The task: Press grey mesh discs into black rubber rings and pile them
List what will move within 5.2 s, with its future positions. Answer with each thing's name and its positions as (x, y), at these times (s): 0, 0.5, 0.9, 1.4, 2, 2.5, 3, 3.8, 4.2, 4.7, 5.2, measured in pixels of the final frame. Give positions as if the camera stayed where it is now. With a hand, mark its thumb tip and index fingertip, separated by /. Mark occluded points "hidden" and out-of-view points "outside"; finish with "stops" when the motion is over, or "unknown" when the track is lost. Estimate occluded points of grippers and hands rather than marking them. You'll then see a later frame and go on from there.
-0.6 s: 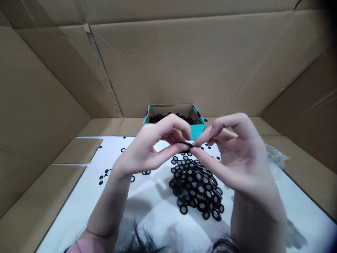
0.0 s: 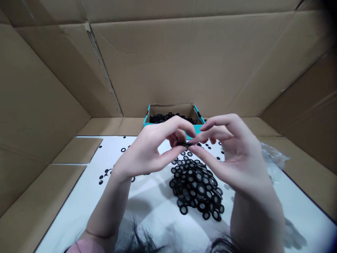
black rubber ring with mesh: (186, 145) (184, 144) (187, 137) (184, 141) (181, 144) (185, 143) (184, 141) (189, 143) (188, 149) (188, 147) (184, 145)
left hand: (183, 146)/(194, 140) (183, 146)/(190, 142) (189, 140)/(192, 131) (182, 143)/(191, 133) (179, 145)/(190, 142) (182, 145)/(193, 139) (182, 143)/(193, 131) (196, 158)/(205, 130) (194, 157)/(209, 135) (197, 162)/(209, 126) (190, 149)/(212, 130)
right hand: (190, 145)/(204, 133) (190, 143)/(215, 138) (190, 140)/(208, 133) (187, 144)/(201, 142) (186, 145)/(202, 144) (189, 144)/(207, 141) (187, 144)/(202, 137) (194, 142)/(204, 132) (190, 147)/(197, 136) (191, 144)/(197, 134) (183, 144)/(198, 134)

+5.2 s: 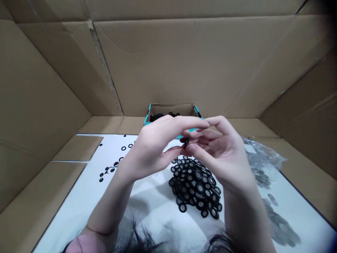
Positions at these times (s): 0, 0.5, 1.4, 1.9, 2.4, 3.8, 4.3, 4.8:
black rubber ring: hidden hidden (137, 149) (140, 149) (168, 145) (184, 144) (183, 148) (183, 153)
grey mesh disc: hidden hidden hidden (241, 187) (245, 173) (185, 145) (183, 148) (183, 154)
left hand: (191, 148)/(213, 130) (149, 148)/(151, 139) (140, 155)/(139, 151) (142, 151)/(140, 150) (167, 145)/(165, 145) (185, 148)/(184, 134) (186, 147)/(183, 135) (183, 155)/(183, 143)
right hand: (184, 143)/(199, 133) (197, 166)/(194, 156) (238, 189)/(237, 184) (241, 185)/(243, 183) (242, 172)/(248, 165) (187, 147)/(198, 138) (186, 152)/(200, 142) (189, 156)/(210, 148)

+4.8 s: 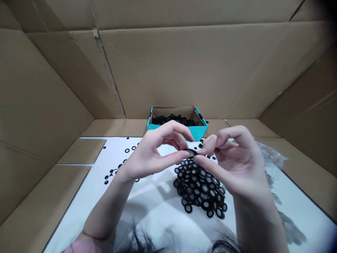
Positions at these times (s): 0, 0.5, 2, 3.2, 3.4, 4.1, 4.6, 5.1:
black rubber ring: (191, 153) (185, 147) (183, 150) (184, 148) (185, 148) (191, 153) (191, 156) (191, 158)
grey mesh disc: (191, 153) (185, 148) (183, 150) (184, 149) (185, 149) (191, 153) (191, 156) (191, 159)
left hand: (191, 155)/(191, 143) (185, 148)/(191, 141) (181, 150)/(190, 145) (182, 150)/(191, 143) (184, 151)/(192, 142) (196, 162)/(205, 140) (196, 166)/(210, 144) (196, 168)/(213, 149)
right hand: (196, 156)/(217, 147) (190, 151)/(205, 149) (188, 151)/(207, 149) (188, 151)/(204, 147) (189, 151)/(207, 148) (192, 150)/(199, 143) (192, 157)/(198, 143) (189, 157)/(197, 141)

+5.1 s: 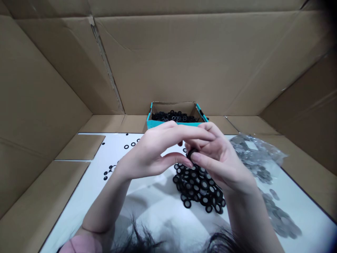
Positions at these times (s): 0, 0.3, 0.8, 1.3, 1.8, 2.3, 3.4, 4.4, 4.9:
black rubber ring: hidden hidden (156, 156) (156, 156) (156, 156) (157, 154) (177, 146) (217, 182) hidden
grey mesh disc: hidden hidden hidden hidden hidden hidden (231, 170) (199, 156) (206, 157)
left hand: (198, 164)/(217, 145) (196, 173)/(217, 146) (203, 166)/(214, 156) (201, 163)/(205, 155) (157, 153)/(156, 149) (159, 156)/(158, 152) (176, 147)/(176, 143) (205, 170)/(213, 144) (209, 159)/(217, 145)
right hand: (190, 154)/(199, 137) (186, 158)/(195, 140) (230, 160)/(232, 158) (232, 183)/(223, 180) (232, 186)/(230, 182) (232, 183)/(232, 178) (230, 167)/(232, 165) (203, 152)/(217, 147) (205, 155)/(218, 152)

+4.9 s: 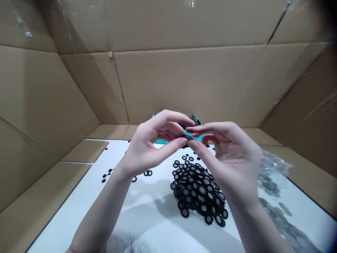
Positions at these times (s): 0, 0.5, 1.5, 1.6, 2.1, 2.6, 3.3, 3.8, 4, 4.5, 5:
black rubber ring: (187, 139) (185, 136) (184, 141) (184, 140) (187, 139) (182, 144) (182, 145) (184, 143) (183, 146) (184, 143) (190, 146)
grey mesh disc: (187, 139) (185, 136) (183, 142) (183, 141) (185, 140) (181, 145) (180, 146) (183, 144) (182, 146) (183, 144) (188, 145)
left hand: (189, 141)/(193, 126) (181, 135)/(193, 123) (183, 142)/(188, 130) (184, 143)/(189, 132) (187, 142)/(188, 133) (181, 147)/(186, 139) (177, 147)/(186, 141) (181, 146)/(190, 139) (176, 148)/(186, 145) (182, 145)/(192, 137) (191, 155)/(198, 133)
right hand: (188, 141)/(195, 134) (187, 138)/(192, 132) (189, 142)/(198, 134) (189, 141)/(198, 134) (190, 141)/(202, 136) (188, 144)/(199, 138) (186, 146)/(201, 141) (190, 145)/(204, 140) (190, 146)/(207, 143) (188, 147)/(202, 139) (188, 146)/(208, 137)

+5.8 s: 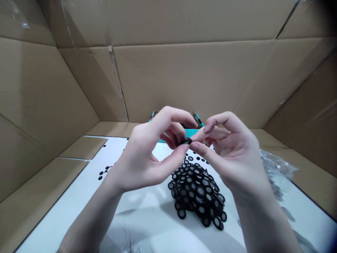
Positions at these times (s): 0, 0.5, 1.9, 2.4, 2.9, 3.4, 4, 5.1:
black rubber ring: (186, 142) (184, 141) (190, 157) (193, 174) hidden hidden hidden hidden
grey mesh disc: (186, 142) (184, 141) (190, 157) (193, 174) hidden hidden hidden hidden
grey mesh disc: hidden hidden hidden hidden hidden hidden (269, 200) (190, 162)
left hand: (184, 147)/(195, 129) (183, 143)/(195, 128) (171, 138)/(181, 122) (158, 146)/(158, 141) (146, 150)/(144, 146) (145, 152)/(144, 150) (148, 153)/(146, 151) (190, 170)/(194, 147)
right hand: (186, 140)/(207, 135) (188, 143)/(209, 136) (190, 159)/(190, 149) (197, 175)/(193, 175) (229, 175)/(220, 166) (256, 199)/(253, 191) (270, 199)/(268, 197) (193, 160)/(195, 152)

